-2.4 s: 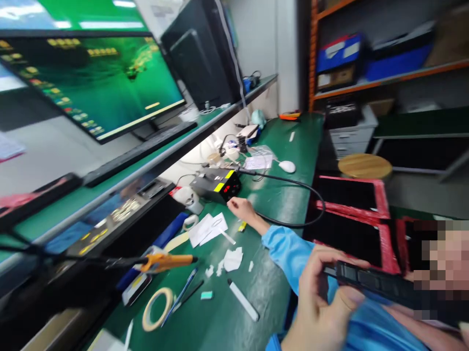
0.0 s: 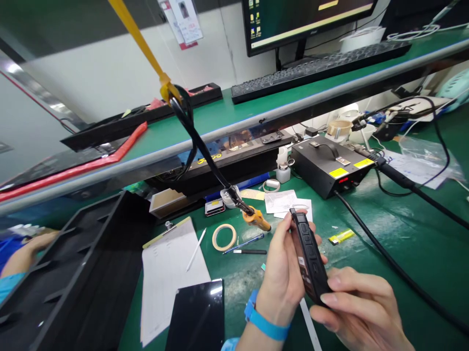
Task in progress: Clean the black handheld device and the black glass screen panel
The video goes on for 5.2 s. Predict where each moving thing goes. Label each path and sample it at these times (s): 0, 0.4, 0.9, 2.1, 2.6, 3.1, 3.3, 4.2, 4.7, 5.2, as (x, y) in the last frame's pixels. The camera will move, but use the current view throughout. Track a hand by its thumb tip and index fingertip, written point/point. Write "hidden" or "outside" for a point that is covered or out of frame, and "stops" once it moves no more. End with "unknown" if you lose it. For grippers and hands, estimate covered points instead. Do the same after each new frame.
black handheld device: (309, 258) (307, 257) (297, 249) (300, 244) (316, 273) (317, 321) (314, 347) outside outside outside
left hand: (287, 212)/(302, 213) (284, 213)/(300, 213) (293, 207)/(285, 206) (296, 210)/(291, 198) (340, 248)/(316, 226) (343, 321)/(305, 276) (332, 330)/(297, 285) outside unknown
right hand: (324, 298)/(322, 299) (322, 298)/(320, 295) (320, 276)/(325, 267) (320, 250)/(335, 277) (308, 307)/(320, 296) outside outside outside unknown

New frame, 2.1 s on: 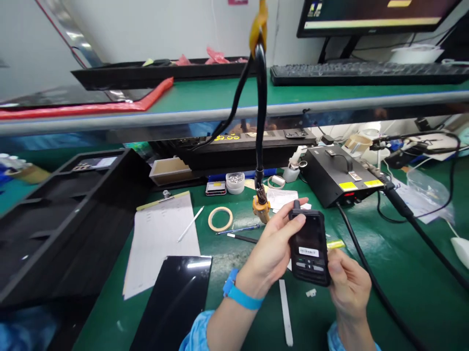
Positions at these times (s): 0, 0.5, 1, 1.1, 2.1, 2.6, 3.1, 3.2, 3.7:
black handheld device: (309, 246) (314, 274) (301, 315) (294, 336) outside outside outside outside outside
left hand: (319, 213)/(308, 201) (349, 258)/(320, 232) (330, 321)/(295, 274) (317, 326)/(287, 280) outside unknown
right hand: (329, 256)/(331, 282) (304, 302)/(309, 294) outside outside outside unknown

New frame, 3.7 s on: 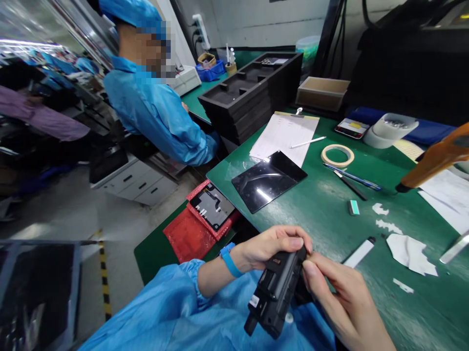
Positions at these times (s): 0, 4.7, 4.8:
right hand: (307, 260)/(319, 296) outside outside

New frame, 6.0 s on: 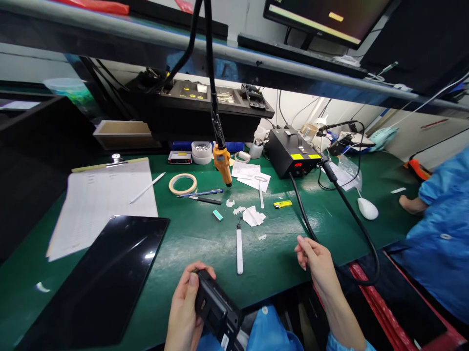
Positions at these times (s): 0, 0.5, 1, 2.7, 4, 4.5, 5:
black handheld device: (218, 311) (215, 301) (218, 301) (212, 285) (227, 277) (222, 301) (228, 315)
small black plastic cover piece: hidden hidden hidden (261, 189) (282, 245) (283, 259) (283, 273)
left hand: (200, 265)/(201, 267) (201, 264)/(202, 266) (203, 270)/(204, 268) (198, 265)/(208, 262) (207, 280)/(205, 267) (200, 303)/(204, 274) (202, 308)/(211, 277)
right hand: (296, 233)/(296, 250) (323, 207)/(318, 217) (271, 221)/(273, 233) (259, 189)/(260, 186) (281, 241)/(283, 244) (280, 260)/(286, 252) (283, 269)/(291, 274)

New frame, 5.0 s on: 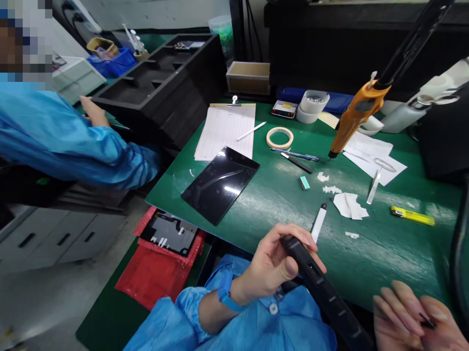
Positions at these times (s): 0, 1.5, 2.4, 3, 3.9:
black handheld device: (326, 295) (307, 273) (321, 288) (286, 265) (304, 277)
small teal eraser: (305, 182) (305, 182) (305, 182) (305, 182) (374, 241)
small black plastic cover piece: (428, 323) (369, 284) (357, 275) (325, 206) (325, 207)
left hand: (296, 264)/(307, 243) (300, 226)/(310, 229) (335, 260)/(327, 238) (303, 236)/(297, 222) (312, 222)/(319, 215)
right hand: (437, 319)/(419, 326) (366, 281)/(366, 277) (359, 272)/(353, 268) (323, 205)/(320, 205) (391, 242)/(375, 220)

